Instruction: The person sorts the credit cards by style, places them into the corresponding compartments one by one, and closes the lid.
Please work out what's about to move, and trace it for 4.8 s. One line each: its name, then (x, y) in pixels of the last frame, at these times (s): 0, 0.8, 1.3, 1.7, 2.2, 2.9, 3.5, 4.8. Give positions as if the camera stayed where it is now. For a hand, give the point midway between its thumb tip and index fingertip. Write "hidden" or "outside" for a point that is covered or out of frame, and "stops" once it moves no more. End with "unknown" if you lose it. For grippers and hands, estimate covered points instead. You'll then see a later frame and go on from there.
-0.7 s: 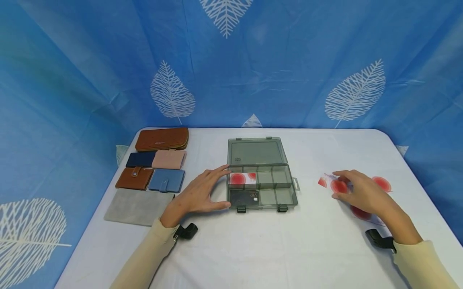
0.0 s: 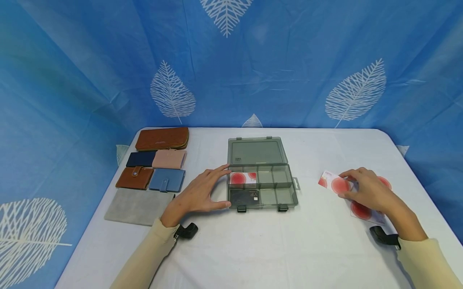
red and white card: (335, 183) (321, 175) (297, 170) (274, 172) (254, 175) (245, 178) stops
right hand: (344, 188) (332, 173) (306, 169) (281, 170) (260, 171) (255, 176) (252, 177) (267, 174)

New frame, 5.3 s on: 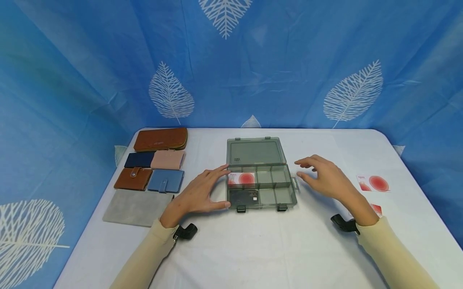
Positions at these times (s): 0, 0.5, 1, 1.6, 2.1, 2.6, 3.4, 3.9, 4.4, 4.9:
red and white card: (373, 184) (373, 184) (373, 184) (373, 184) (376, 186) (375, 185) (323, 166) (284, 165) (260, 173) (252, 178)
right hand: (300, 169) (335, 174) (369, 182) (382, 187) (386, 192) (388, 184) (335, 162) (293, 160) (267, 168) (258, 173)

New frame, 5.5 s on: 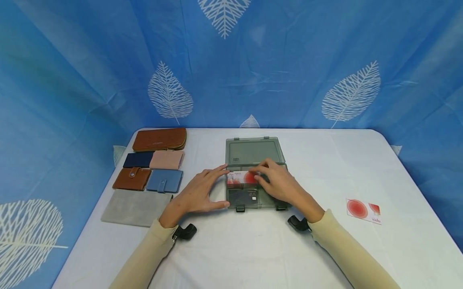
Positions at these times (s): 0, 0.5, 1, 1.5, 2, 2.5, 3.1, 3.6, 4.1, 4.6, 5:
red and white card: (363, 211) (363, 211) (363, 211) (363, 211) (363, 211) (363, 211) (363, 211) (366, 213) (369, 212) (364, 207) (347, 200)
right hand: (254, 175) (250, 182) (250, 184) (259, 182) (288, 175) (318, 181) (353, 197) (369, 209) (373, 212) (369, 204) (356, 193)

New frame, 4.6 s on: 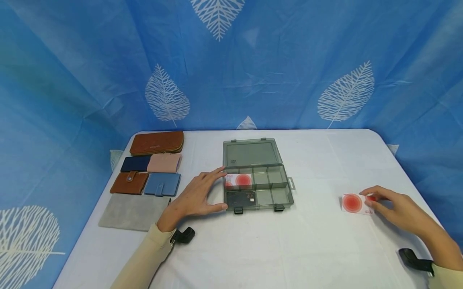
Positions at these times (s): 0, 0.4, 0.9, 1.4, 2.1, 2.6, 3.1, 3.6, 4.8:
red and white card: (358, 204) (342, 196) (315, 180) (274, 172) (244, 175) (241, 177) (236, 178) (236, 178) (241, 173)
left hand: (228, 190) (228, 190) (228, 190) (228, 190) (227, 189) (227, 188) (227, 188) (226, 181) (224, 144)
right hand: (366, 203) (353, 192) (327, 176) (286, 169) (252, 173) (249, 175) (246, 180) (249, 181) (284, 147)

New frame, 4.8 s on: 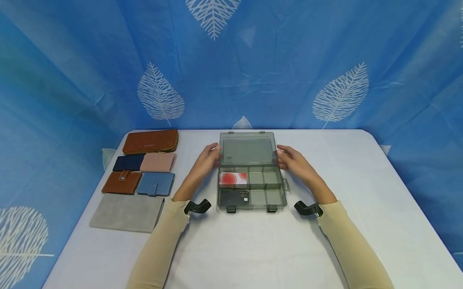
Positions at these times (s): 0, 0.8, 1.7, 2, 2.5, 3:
left hand: (219, 144) (223, 149) (231, 197) (232, 200) (234, 198) (237, 202)
right hand: (280, 148) (286, 150) (276, 195) (274, 199) stops

